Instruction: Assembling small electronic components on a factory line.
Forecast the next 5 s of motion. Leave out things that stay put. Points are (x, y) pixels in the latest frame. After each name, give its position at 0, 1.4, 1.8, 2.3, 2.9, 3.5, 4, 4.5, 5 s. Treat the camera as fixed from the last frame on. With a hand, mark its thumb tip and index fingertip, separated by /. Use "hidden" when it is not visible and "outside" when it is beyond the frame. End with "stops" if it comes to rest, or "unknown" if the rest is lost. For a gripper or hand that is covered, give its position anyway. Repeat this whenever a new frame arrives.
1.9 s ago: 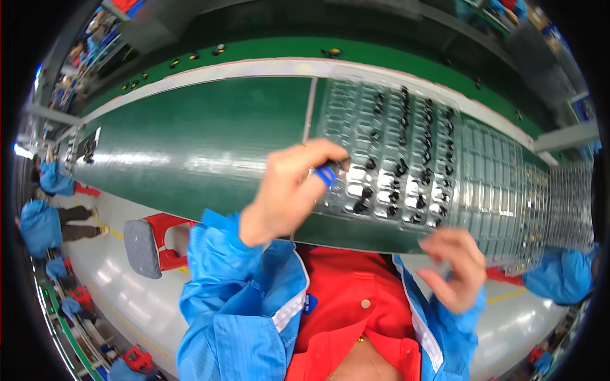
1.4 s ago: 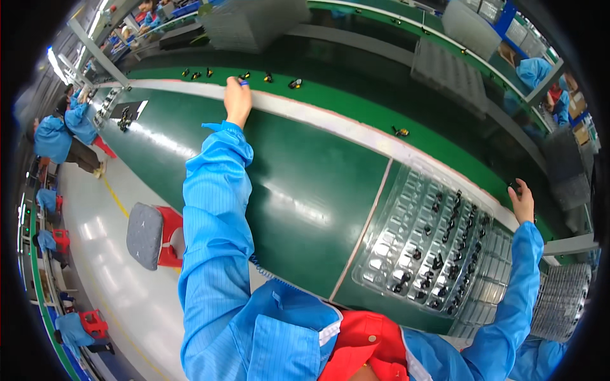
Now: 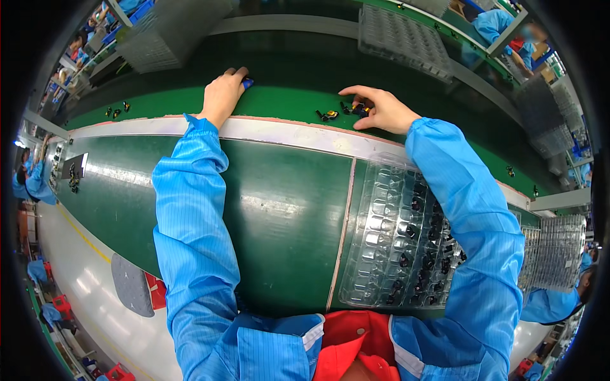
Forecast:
left hand: (247, 81)/(245, 71) (376, 161)/(379, 143) (425, 177)/(436, 189) (191, 152)/(196, 144) (399, 188)/(411, 177) (402, 196)/(400, 191) (206, 254)/(219, 238) (145, 215)/(142, 207) (230, 238)/(223, 218)
right hand: (362, 126)/(342, 96) (493, 158)/(492, 152) (520, 189)/(518, 172) (510, 219)/(511, 212) (536, 217)/(534, 204) (506, 262)/(507, 249) (217, 303)/(205, 303) (96, 119)/(96, 104) (98, 113)/(93, 97)

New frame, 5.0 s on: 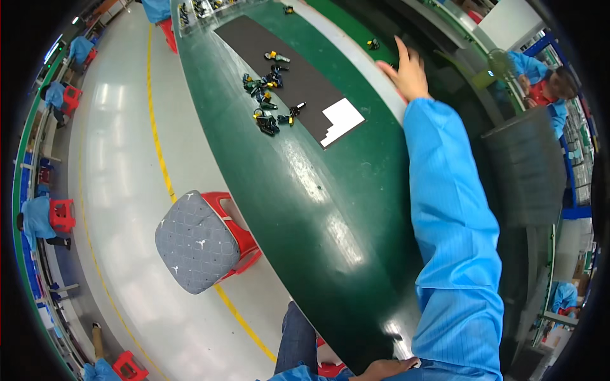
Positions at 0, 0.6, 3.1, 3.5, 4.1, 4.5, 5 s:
bunch of black and yellow earbuds: (373, 44) (428, 89) hidden hidden hidden hidden hidden
right hand: (377, 62)/(395, 38) (417, 86)/(424, 96) (414, 374)/(412, 369) (401, 376)/(397, 370) outside stops

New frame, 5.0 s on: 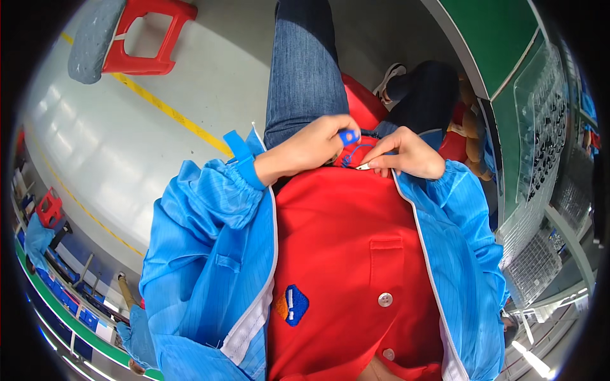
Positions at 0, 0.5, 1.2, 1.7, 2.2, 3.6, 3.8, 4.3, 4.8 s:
blue coiled grounding cord with clip: (351, 155) (318, 159) (314, 156) (263, 133) (315, 107) (363, 92) stops
left hand: (352, 138)/(355, 140) (344, 109)/(348, 115) (340, 117)/(348, 119) (241, 103)/(243, 88) (254, 47)/(250, 39) (249, 65)/(250, 50) stops
right hand: (370, 166)/(363, 163) (350, 175)/(338, 149) (364, 126)/(357, 120) unknown

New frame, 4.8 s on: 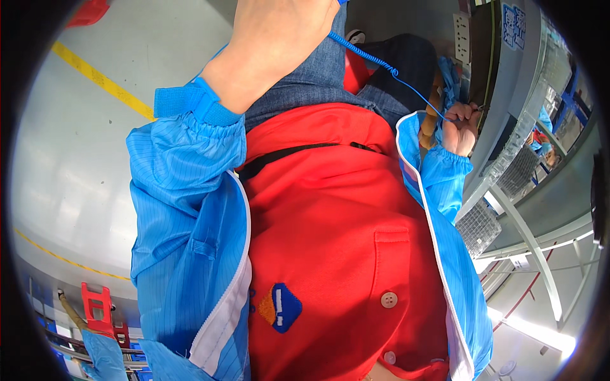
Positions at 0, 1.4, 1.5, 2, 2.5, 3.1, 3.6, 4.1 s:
black earbud shell with wired parts: hidden (515, 142) (525, 144) (553, 153) (548, 99) (553, 107) (555, 81) (562, 153)
small circuit board with yellow battery: hidden hidden hidden hidden hidden hidden (548, 87) (554, 167)
blue coiled grounding cord with clip: (367, 55) (456, 116) (456, 116) hidden hidden hidden hidden hidden
black earbud with yellow battery: hidden (546, 90) (546, 90) (546, 90) (536, 60) (564, 75) hidden hidden
black earbud with yellow battery: hidden hidden (531, 131) (531, 131) (525, 115) (518, 98) hidden hidden
left hand: outside (526, 146)/(506, 142) (528, 166)/(509, 157) (559, 158)/(547, 148) (550, 102)/(546, 97) (557, 112)/(549, 103) (558, 81)/(552, 82) (565, 161)/(558, 147)
right hand: (481, 112)/(475, 110) (464, 163)/(459, 162) (485, 192)/(485, 191) (528, 179)/(527, 176) (522, 59)/(522, 49) (513, 94)/(516, 93) unknown

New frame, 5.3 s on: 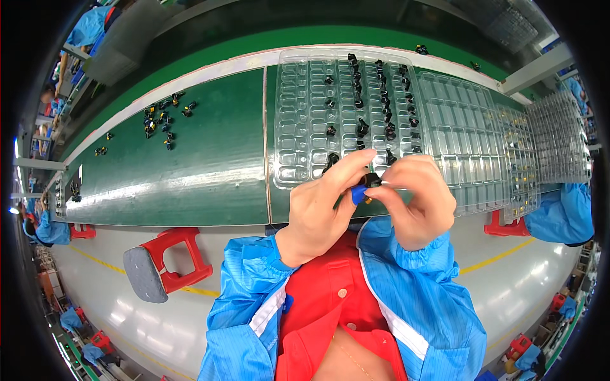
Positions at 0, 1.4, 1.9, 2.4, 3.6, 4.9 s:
black earbud shell with wired parts: (372, 179) (344, 174) (349, 176) (349, 181) hidden hidden
black earbud with yellow battery: (421, 50) (421, 50) (421, 50) (421, 50) (358, 36) hidden
left hand: (355, 184)/(364, 153) (341, 181)/(344, 173) (338, 191)/(346, 173) (344, 200)/(345, 178) (176, 127)/(173, 111) (310, 94)/(310, 90)
right hand: (371, 193)/(382, 176) (361, 182)/(357, 175) (352, 183)/(349, 164) (348, 183)/(344, 171) (365, 41)/(352, 38) (496, 123)/(495, 117)

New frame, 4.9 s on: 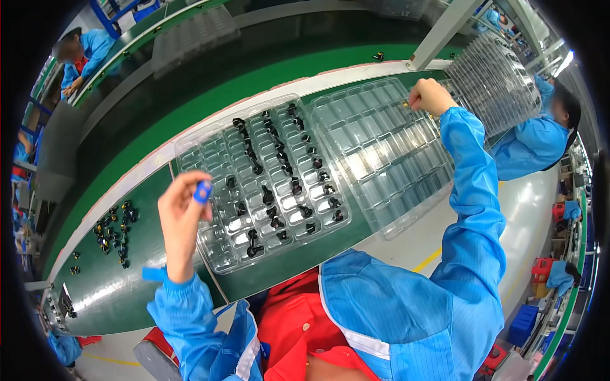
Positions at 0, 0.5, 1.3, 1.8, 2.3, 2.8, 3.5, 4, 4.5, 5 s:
black earbud shell with wired parts: (207, 184) (225, 240) (269, 235) (264, 260) (234, 261) (245, 257) (255, 284) (264, 253) (263, 235) (269, 231)
small circuit board with yellow battery: (406, 103) (381, 123) (291, 199) (262, 243) (257, 272) (250, 268) (252, 290) hidden hidden hidden
left hand: (206, 187)/(206, 181) (220, 246)/(224, 228) (271, 250)/(265, 220) (265, 265)/(260, 253) (237, 275)/(238, 248) (250, 269)/(242, 244) (250, 275)/(220, 238) (264, 272)/(264, 258) (262, 258)/(251, 248) (265, 262)/(252, 254)
right hand: (417, 107)/(413, 101) (412, 106)/(410, 104) (304, 198)/(295, 191) (275, 245)/(260, 236) (281, 273)/(269, 274) (265, 271)/(255, 273) (258, 288)/(248, 278) (273, 253)/(272, 252) (279, 223)/(273, 222) (282, 217)/(274, 202)

